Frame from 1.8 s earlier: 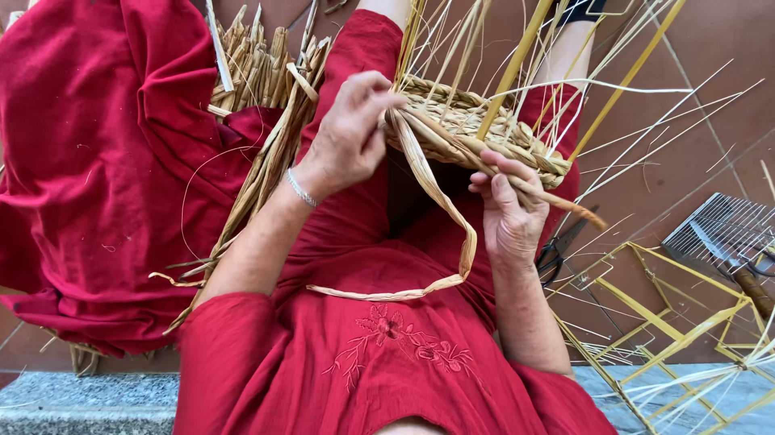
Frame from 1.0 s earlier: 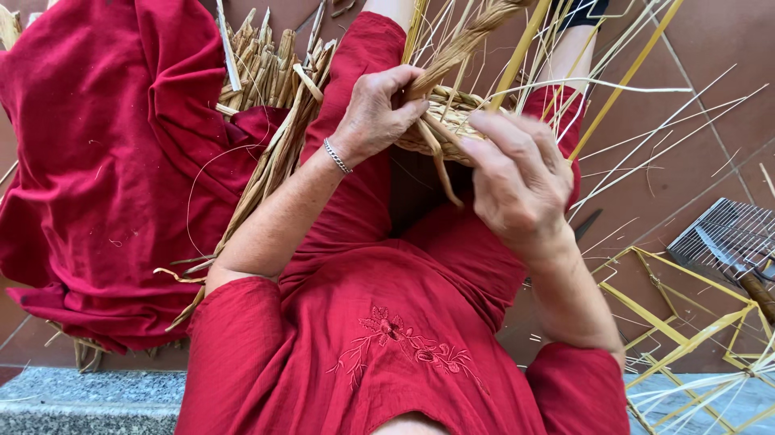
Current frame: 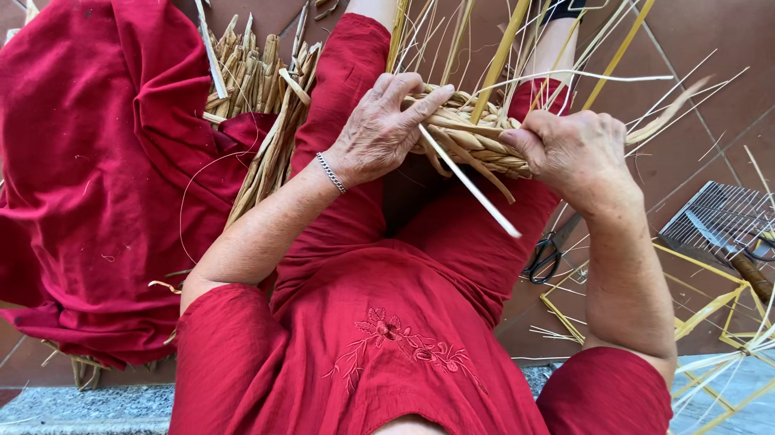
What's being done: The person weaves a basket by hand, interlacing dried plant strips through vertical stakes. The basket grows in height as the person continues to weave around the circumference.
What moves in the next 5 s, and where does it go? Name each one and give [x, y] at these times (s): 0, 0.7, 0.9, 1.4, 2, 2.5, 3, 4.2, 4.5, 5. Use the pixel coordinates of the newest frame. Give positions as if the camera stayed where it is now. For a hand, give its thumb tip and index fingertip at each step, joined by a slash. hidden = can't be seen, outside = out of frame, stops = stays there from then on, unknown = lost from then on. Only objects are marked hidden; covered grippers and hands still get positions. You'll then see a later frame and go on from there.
left hand: [422, 121]/[446, 87] [395, 136]/[395, 134] [412, 102]/[406, 94] [424, 92]/[427, 88] [440, 161]/[439, 128] [441, 123]/[439, 113] [434, 116]/[433, 109] [465, 130]/[463, 117] [443, 141]/[443, 132] [455, 122]/[463, 85]
right hand: [505, 130]/[534, 137] [425, 107]/[457, 109] [431, 133]/[457, 140] [417, 167]/[442, 141] [474, 135]/[481, 125] [465, 124]/[482, 118] [452, 149]/[479, 158] [504, 133]/[512, 128] [462, 125]/[491, 129] [460, 176]/[490, 153]

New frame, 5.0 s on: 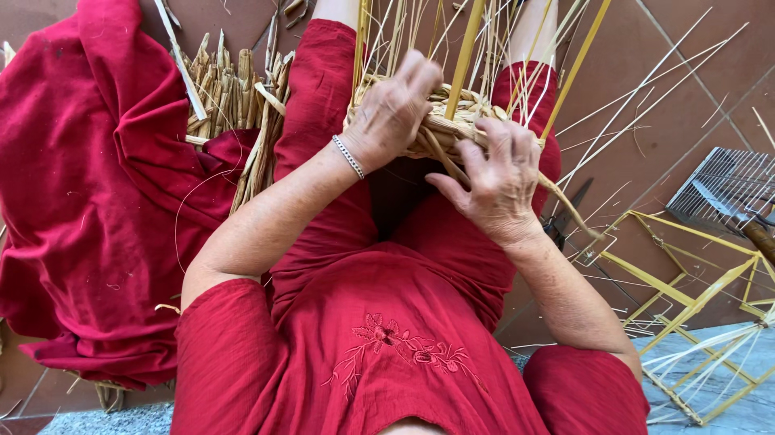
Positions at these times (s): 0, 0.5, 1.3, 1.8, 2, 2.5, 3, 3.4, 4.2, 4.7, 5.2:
woven basket with upright stakes: [442, 121] [436, 122] [440, 124] [430, 119] [429, 119] [417, 133] [416, 129] [419, 125] [434, 118] [434, 118] [445, 126]
dried plant strip: hidden hidden hidden hidden hidden [241, 178] [211, 199] [330, 205] [543, 173] [557, 197] [615, 174]
left hand: [431, 115]/[431, 77] [440, 117]/[438, 106] [430, 110]/[440, 112] [418, 163]/[437, 118] [424, 156]/[441, 122] [251, 145]/[237, 142] [223, 162]/[219, 165] [382, 199]/[372, 182] [422, 156]/[436, 146] [446, 141]/[453, 132] [446, 132]/[476, 69]
right hand: [439, 171]/[467, 143] [488, 101]/[498, 86] [460, 94]/[461, 79] [468, 146]/[479, 149] [475, 151]/[485, 155] [506, 141]/[518, 140] [505, 146]/[514, 150] [409, 170]/[399, 150] [480, 137]/[491, 134] [478, 136]/[493, 131] [535, 125]/[547, 121]

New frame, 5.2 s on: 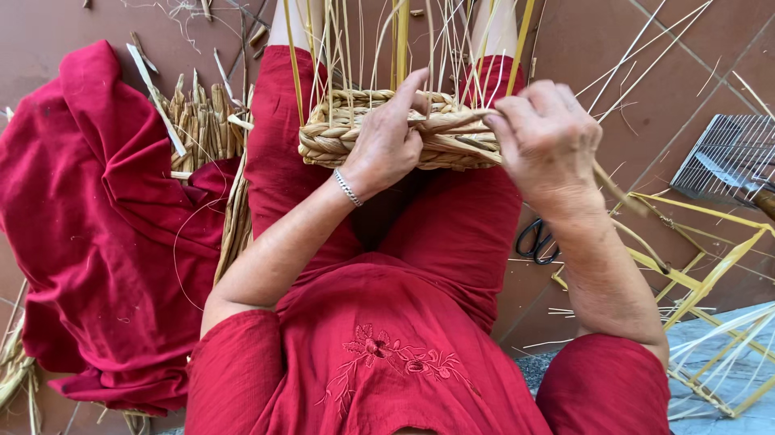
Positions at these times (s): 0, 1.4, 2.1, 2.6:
dried plant strip: [575, 151] [538, 175] [567, 175] [527, 201]
left hand: [408, 132]/[424, 65] [427, 113]/[420, 73] [429, 154]/[457, 115] [456, 139]/[462, 110]
right hand: [487, 113]/[499, 107] [459, 139]/[479, 142] [489, 128]/[484, 118] [483, 130]/[487, 126]

